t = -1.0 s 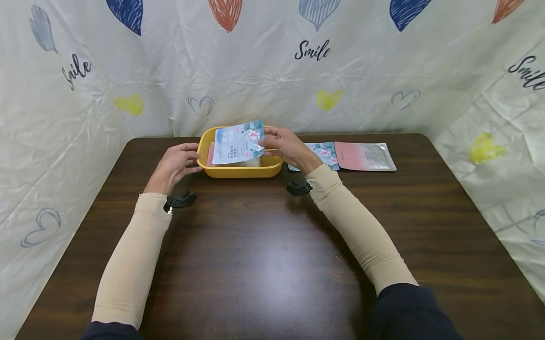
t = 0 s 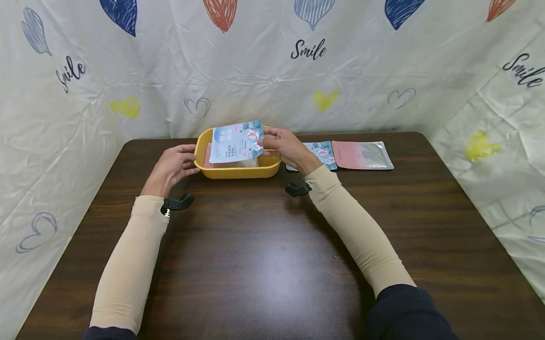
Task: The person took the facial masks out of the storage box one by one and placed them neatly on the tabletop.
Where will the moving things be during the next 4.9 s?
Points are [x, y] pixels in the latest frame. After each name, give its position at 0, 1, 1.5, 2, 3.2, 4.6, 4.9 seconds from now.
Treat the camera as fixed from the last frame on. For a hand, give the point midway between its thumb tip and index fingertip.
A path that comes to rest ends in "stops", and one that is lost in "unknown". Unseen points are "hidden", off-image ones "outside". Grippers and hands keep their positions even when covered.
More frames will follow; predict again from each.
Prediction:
blue floral facial mask packet: [236, 143] [247, 142] [262, 142] [275, 145] [301, 155] [310, 179] [310, 184]
right hand: [264, 134] [277, 134] [292, 136] [306, 139] [332, 149] [341, 173] [341, 177]

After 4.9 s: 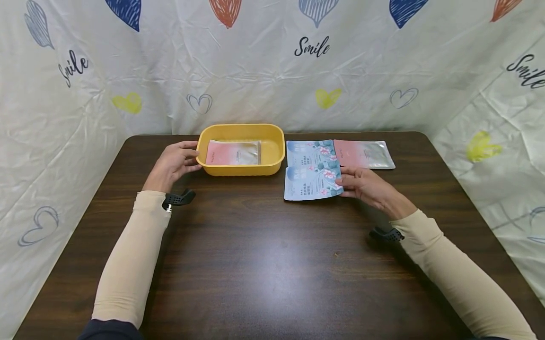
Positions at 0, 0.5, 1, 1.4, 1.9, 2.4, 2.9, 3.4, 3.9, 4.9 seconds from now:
right hand: [343, 176] [345, 179] [346, 181] [351, 179] [345, 172] [330, 168] [313, 161] [297, 147] [286, 143] [274, 141]

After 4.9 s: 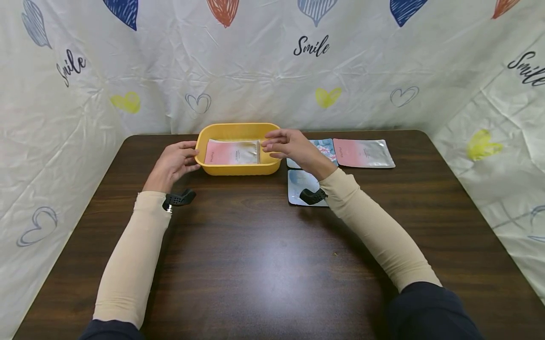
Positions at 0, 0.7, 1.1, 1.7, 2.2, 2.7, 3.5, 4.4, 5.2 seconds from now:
right hand: [272, 141] [265, 138] [261, 138] [256, 139] [255, 143] [255, 144] [259, 136] [253, 139] [254, 143]

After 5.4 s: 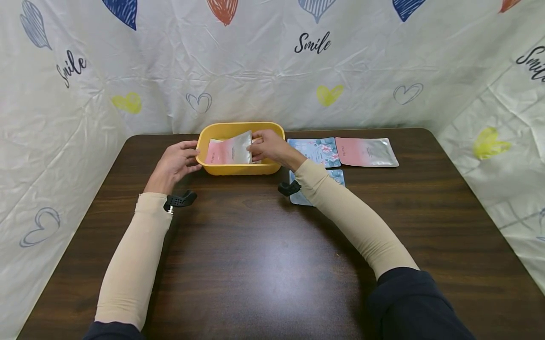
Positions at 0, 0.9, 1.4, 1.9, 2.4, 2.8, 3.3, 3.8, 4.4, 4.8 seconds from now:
pink and silver facial mask packet: [231, 150] [231, 149] [231, 148] [235, 145] [249, 141] [263, 139] [276, 142] [294, 143] [308, 149] [313, 152]
right hand: [254, 143] [256, 140] [257, 139] [264, 135] [281, 133] [295, 133] [310, 136] [330, 138] [344, 144] [350, 148]

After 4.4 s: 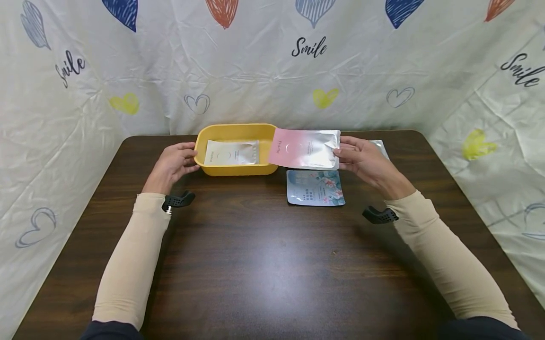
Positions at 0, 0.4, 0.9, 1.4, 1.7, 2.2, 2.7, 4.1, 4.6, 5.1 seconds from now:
pink and silver facial mask packet: [305, 149] [309, 153] [322, 154] [335, 158] [344, 162] [357, 169] [365, 174] [370, 183] stops
right hand: [340, 145] [345, 149] [360, 150] [376, 154] [386, 159] [402, 166] [409, 169] [410, 177] [408, 169] [384, 160]

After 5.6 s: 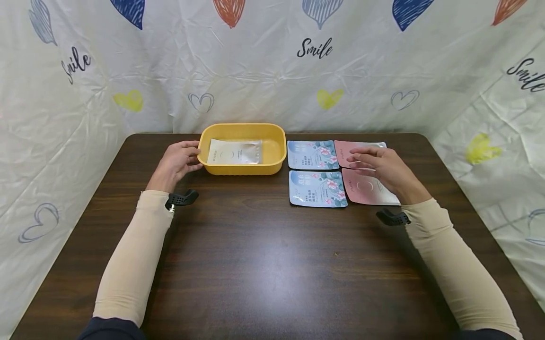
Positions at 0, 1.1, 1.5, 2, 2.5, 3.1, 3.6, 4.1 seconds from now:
right hand: [362, 153] [320, 142] [307, 140] [292, 138] [280, 137] [271, 135] [263, 137] [257, 139]

